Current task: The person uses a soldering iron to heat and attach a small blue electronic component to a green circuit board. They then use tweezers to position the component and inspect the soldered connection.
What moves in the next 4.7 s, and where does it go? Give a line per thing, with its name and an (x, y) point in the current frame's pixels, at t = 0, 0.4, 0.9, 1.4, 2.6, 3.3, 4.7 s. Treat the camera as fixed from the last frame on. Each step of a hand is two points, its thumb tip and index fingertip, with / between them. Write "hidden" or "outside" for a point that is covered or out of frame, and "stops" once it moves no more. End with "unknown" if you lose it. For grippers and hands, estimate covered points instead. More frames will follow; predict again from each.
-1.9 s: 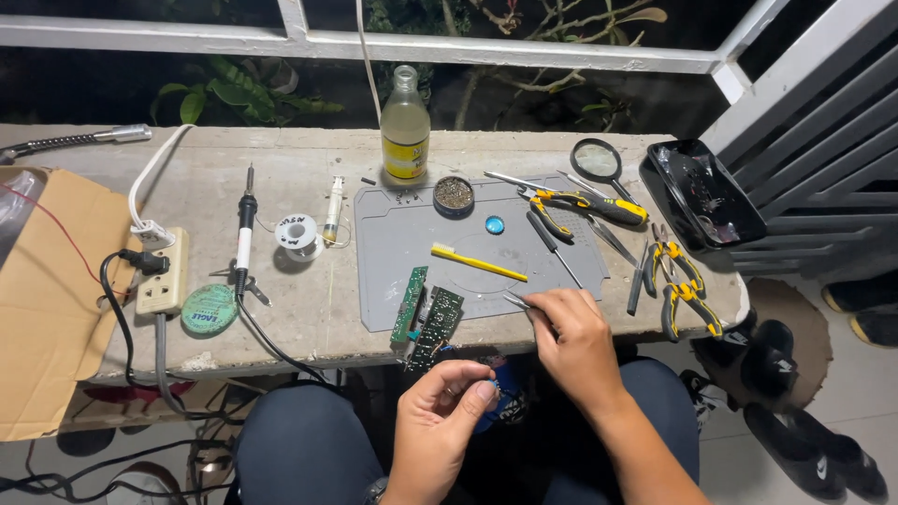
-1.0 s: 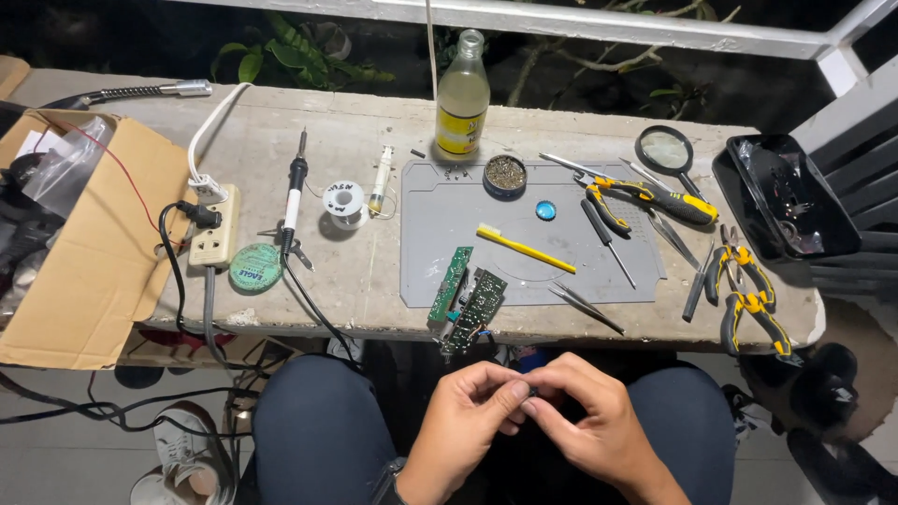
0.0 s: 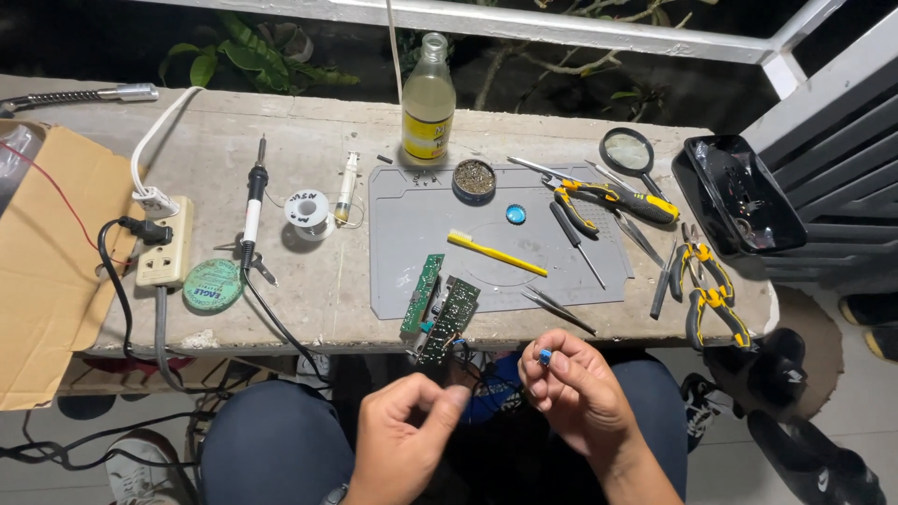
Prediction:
small blue electronic component: (544, 356) (557, 349) (564, 344) (562, 346) (523, 355) (531, 346) (539, 339)
green circuit board assembly: (439, 310) (438, 311) (439, 309) (441, 307) (473, 338) stops
left hand: (462, 389)/(442, 423) (424, 366)/(410, 353) (432, 369)/(416, 345) (431, 364)/(423, 350) (440, 384)/(444, 342) (444, 390)/(439, 340) (448, 395)/(448, 342)
right hand: (550, 360)/(539, 354) (562, 354)/(554, 348) (573, 349)/(563, 334) (571, 349)/(560, 336) (528, 359)/(525, 348) (536, 353)/(534, 340) (545, 343)/(536, 330)

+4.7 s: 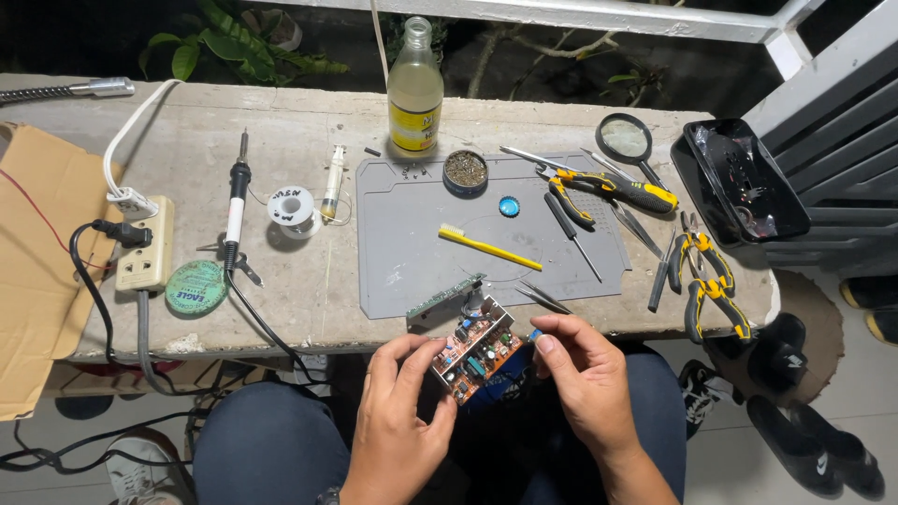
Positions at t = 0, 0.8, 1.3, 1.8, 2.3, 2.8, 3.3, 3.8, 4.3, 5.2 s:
small blue electronic component: (535, 335) (528, 336) (535, 336) (521, 351) (522, 348) (498, 366) (514, 366) (510, 380) (506, 397) (503, 386)
green circuit board assembly: (470, 338) (482, 329) (489, 334) (469, 341) (419, 329) (418, 342) (481, 402) (471, 402) (461, 411) (464, 405)
left hand: (443, 394)/(441, 341) (462, 376)/(455, 330) (489, 402)/(502, 377) (486, 389)/(478, 346) (382, 355)/(404, 330) (371, 345)/(406, 319) (465, 423)/(485, 355) (453, 369)/(485, 348) (447, 368)/(500, 363) (438, 362)/(484, 391)
right hand: (541, 339)/(532, 325) (532, 342)/(528, 331) (537, 339)/(532, 329) (524, 360)/(523, 346) (533, 356)/(523, 341) (507, 376)/(500, 357) (520, 380)/(522, 362) (505, 394)/(499, 384) (519, 410)/(521, 401) (511, 403)/(510, 385)

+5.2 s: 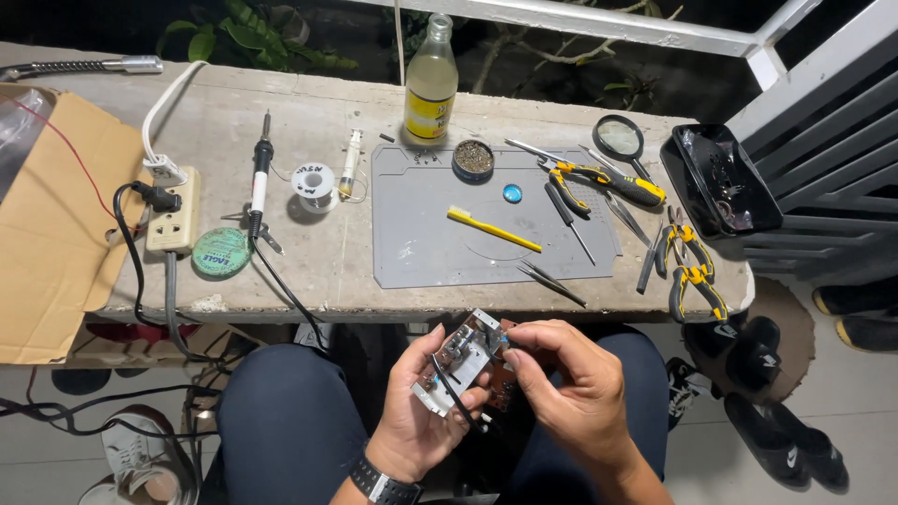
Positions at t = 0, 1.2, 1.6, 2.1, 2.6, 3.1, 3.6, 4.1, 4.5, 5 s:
small blue electronic component: (504, 338) (500, 364) (494, 366) (484, 382) (480, 362) (496, 363) hidden hidden hidden hidden
green circuit board assembly: (464, 365) (460, 369) (452, 369) (444, 377) (466, 386) (483, 383) (487, 377) (494, 379) (490, 370) (487, 372)
left hand: (441, 326)/(483, 353) (442, 349)/(497, 329) (427, 344)/(462, 391) (425, 343)/(489, 346) (452, 360)/(499, 331) (457, 372)/(475, 322) (473, 375)/(478, 320) (478, 371)/(487, 325) (485, 377)/(476, 321) (491, 379)/(473, 320)
right hand: (511, 353)/(510, 337) (507, 374)/(512, 367) (501, 378)/(508, 371) (495, 391)/(498, 384) (497, 373)/(495, 365) (505, 375)/(502, 370) (515, 371)/(510, 358) (520, 374)/(519, 357) (522, 371)/(521, 356) (529, 365)/(526, 353)

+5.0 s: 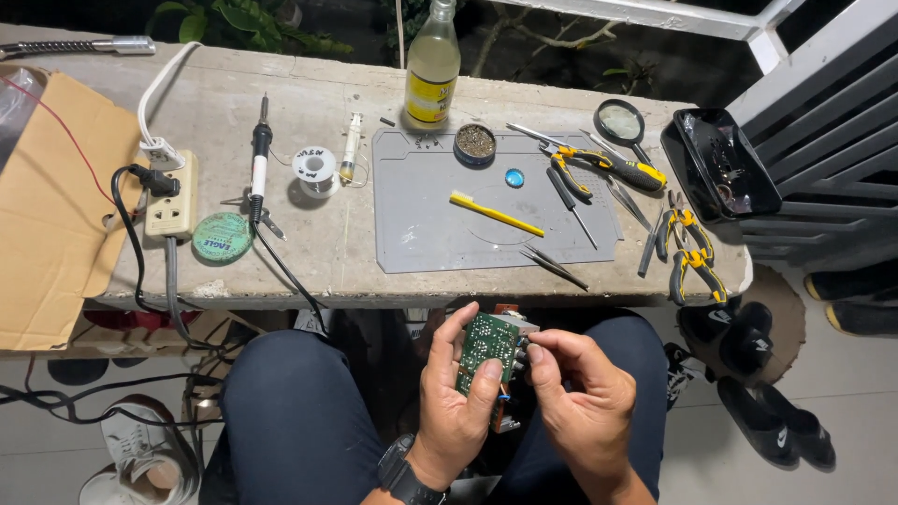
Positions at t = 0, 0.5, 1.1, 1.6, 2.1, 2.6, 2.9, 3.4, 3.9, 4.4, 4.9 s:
left hand: (496, 364)/(477, 307) (495, 364)/(479, 308) (496, 373)/(463, 315) (494, 380)/(459, 320) (494, 376)/(458, 319) (493, 377)/(457, 321) (495, 377)/(461, 319) (494, 375)/(464, 318) stops
right hand: (534, 350)/(530, 339) (533, 355)/(530, 341) (534, 355)/(530, 342) (528, 352)/(520, 350) (523, 356)/(519, 349) (528, 347)/(524, 357) (526, 346)/(526, 364) (526, 350)/(523, 358) (525, 351)/(527, 362) stops

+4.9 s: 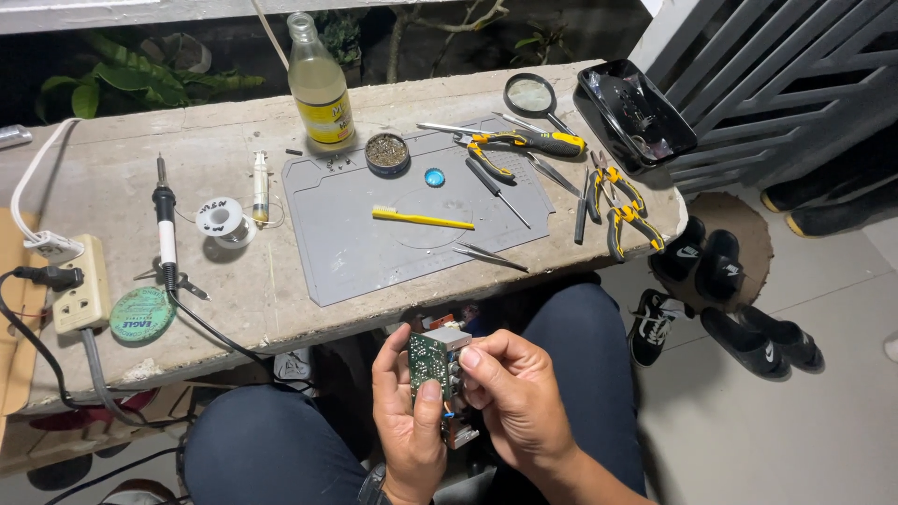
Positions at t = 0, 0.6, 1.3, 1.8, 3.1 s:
green circuit board assembly: (436, 370) (438, 370) (434, 366) (454, 352) (455, 352)
left hand: (432, 383)/(406, 328) (437, 382)/(409, 330) (449, 372)/(403, 328) (448, 376)/(429, 315) (450, 374)/(440, 322)
right hand: (466, 354)/(471, 368) (470, 353)/(474, 367) (483, 333)/(481, 343) (465, 358)/(464, 356) (458, 356)/(458, 356)

